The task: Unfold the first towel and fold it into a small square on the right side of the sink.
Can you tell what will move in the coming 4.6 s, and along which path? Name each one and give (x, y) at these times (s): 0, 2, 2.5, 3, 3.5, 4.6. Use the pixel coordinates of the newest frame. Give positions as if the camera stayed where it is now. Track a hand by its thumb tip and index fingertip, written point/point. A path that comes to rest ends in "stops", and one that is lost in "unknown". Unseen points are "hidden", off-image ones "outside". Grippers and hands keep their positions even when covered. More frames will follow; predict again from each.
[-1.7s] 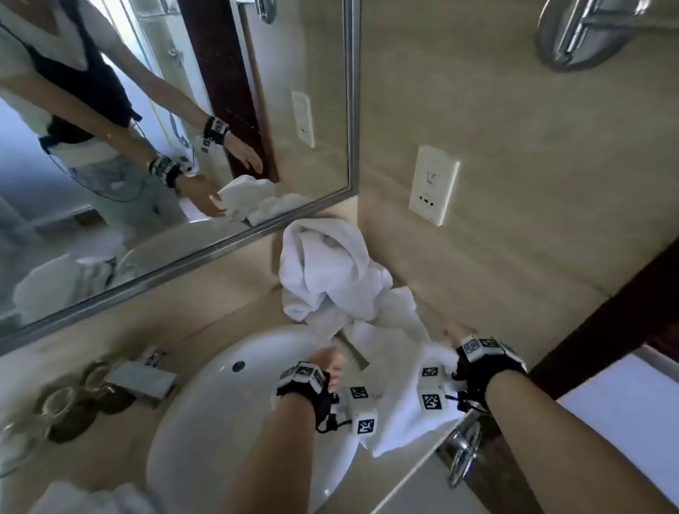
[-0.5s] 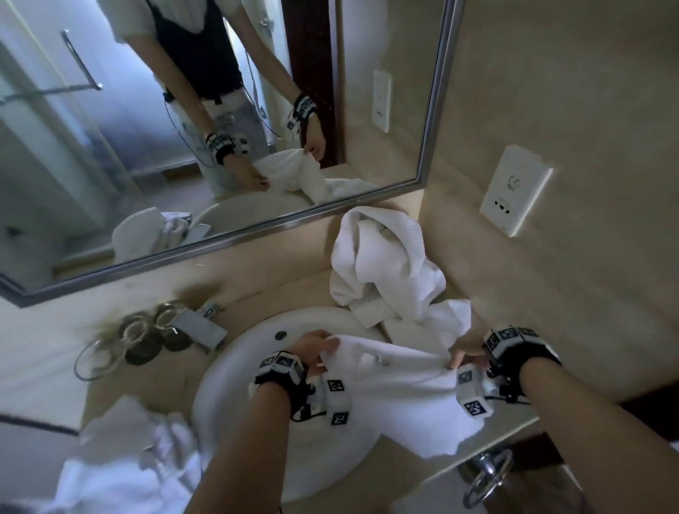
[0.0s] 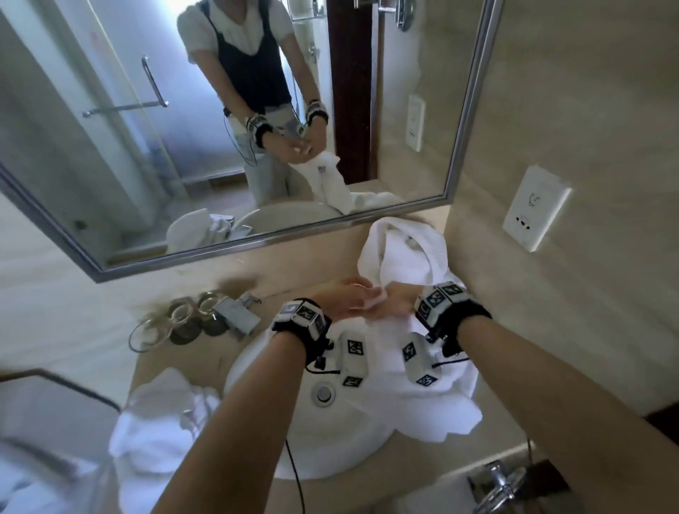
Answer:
white towel with blue logo: (408, 376) (288, 271) (329, 405) (342, 423) (333, 391) (331, 392)
left hand: (380, 295)/(375, 291) (22, 277)/(3, 269) outside (141, 474)/(126, 472) (204, 354)/(196, 352) (222, 348)/(222, 357)
right hand: (360, 321)/(375, 311) (492, 134)/(499, 138) unknown

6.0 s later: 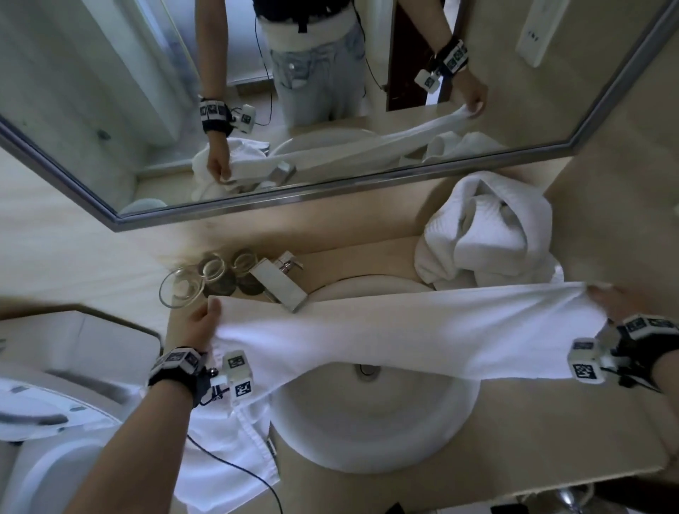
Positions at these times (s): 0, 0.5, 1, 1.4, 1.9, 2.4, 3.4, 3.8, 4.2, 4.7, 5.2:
white towel with blue logo: (403, 331) (415, 327) (423, 420) (397, 402) (403, 404) (414, 426) (362, 434) (366, 436) (368, 435) (369, 428) (380, 433)

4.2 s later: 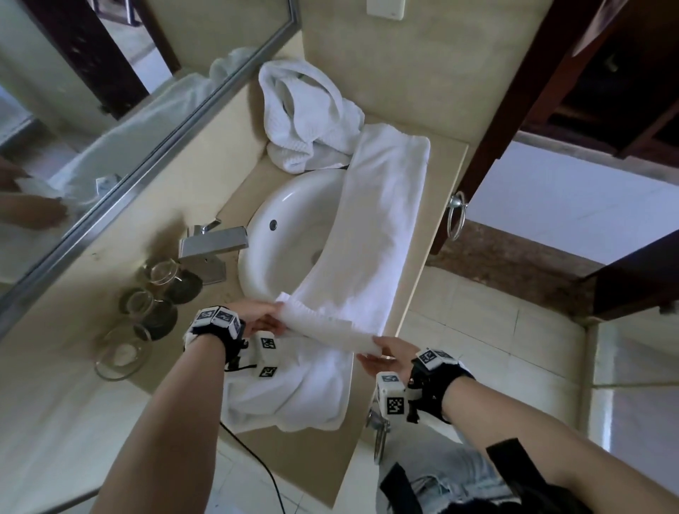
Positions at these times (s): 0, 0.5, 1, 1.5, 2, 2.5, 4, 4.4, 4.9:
white towel with blue logo: (366, 244) (363, 248) (370, 239) (374, 244) (374, 242) (376, 241) (379, 230) (380, 228) (382, 223)
left hand: (284, 311)/(283, 319) (281, 317)/(278, 312) (288, 318)/(293, 309) (296, 303)/(284, 305) (305, 311)/(319, 298) (316, 301)/(303, 300) (329, 280)/(322, 283) (331, 283)/(327, 279) (336, 263)/(333, 266)
right hand: (368, 341)/(369, 351) (374, 350)/(372, 351) (370, 340)/(376, 343) (382, 339)/(385, 345) (383, 330)/(386, 339) (391, 335)/(391, 336) (400, 320)/(402, 317) (398, 301)/(398, 308) (402, 286)/(405, 285)

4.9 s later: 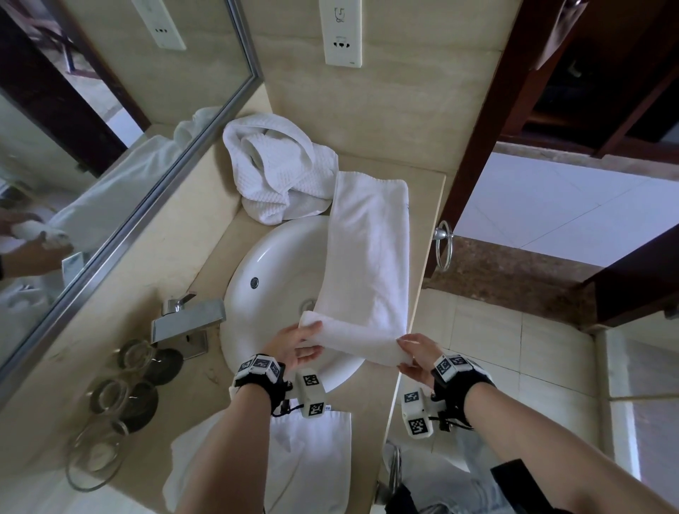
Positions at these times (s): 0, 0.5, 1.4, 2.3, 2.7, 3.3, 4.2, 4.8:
white towel with blue logo: (365, 276) (367, 268) (369, 256) (370, 251) (372, 244) (381, 225) (370, 214) (371, 202)
left hand: (322, 325)/(319, 326) (327, 315)/(318, 324) (331, 298)/(322, 294) (340, 277)/(330, 291) (343, 278)/(338, 285) (346, 253)/(337, 266) (347, 222)/(339, 248) (343, 218)/(342, 221)
right hand: (394, 341)/(397, 339) (392, 345)/(394, 343) (397, 329)/(399, 317) (399, 300)/(403, 301) (400, 289)/(407, 295) (403, 266)/(409, 275) (400, 236)/(407, 245) (404, 232)/(404, 225)

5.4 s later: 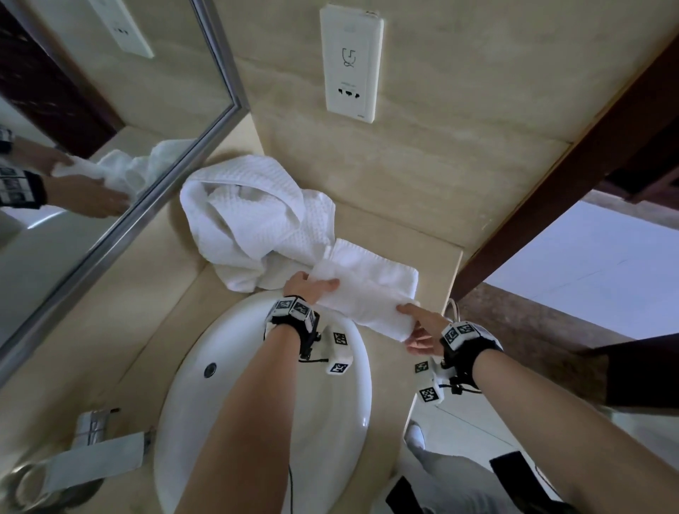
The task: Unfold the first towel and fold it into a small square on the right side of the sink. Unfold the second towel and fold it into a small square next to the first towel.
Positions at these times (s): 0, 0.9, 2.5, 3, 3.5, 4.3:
white towel with blue logo: (366, 291) (375, 261) (407, 241) stops
left hand: (340, 278)/(310, 279) (359, 244)/(330, 253) (155, 494)/(165, 496) outside outside outside
right hand: (394, 310)/(405, 325) (409, 271)/(416, 284) (259, 407)/(254, 422) outside outside outside/(0, 386)

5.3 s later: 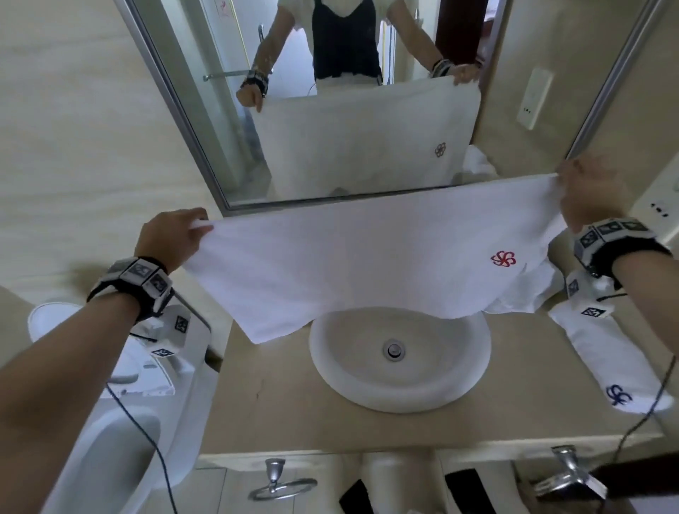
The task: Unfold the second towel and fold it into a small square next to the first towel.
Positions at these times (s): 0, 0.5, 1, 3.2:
white towel with red logo: (377, 254) (397, 378) (410, 394) (397, 332)
left hand: (207, 225)/(203, 226) (237, 427)/(223, 420) (253, 400)/(238, 403) (293, 311)/(291, 310)
right hand: (581, 193)/(574, 177) (560, 397)/(568, 398) (570, 370)/(571, 370) (521, 339)/(546, 326)

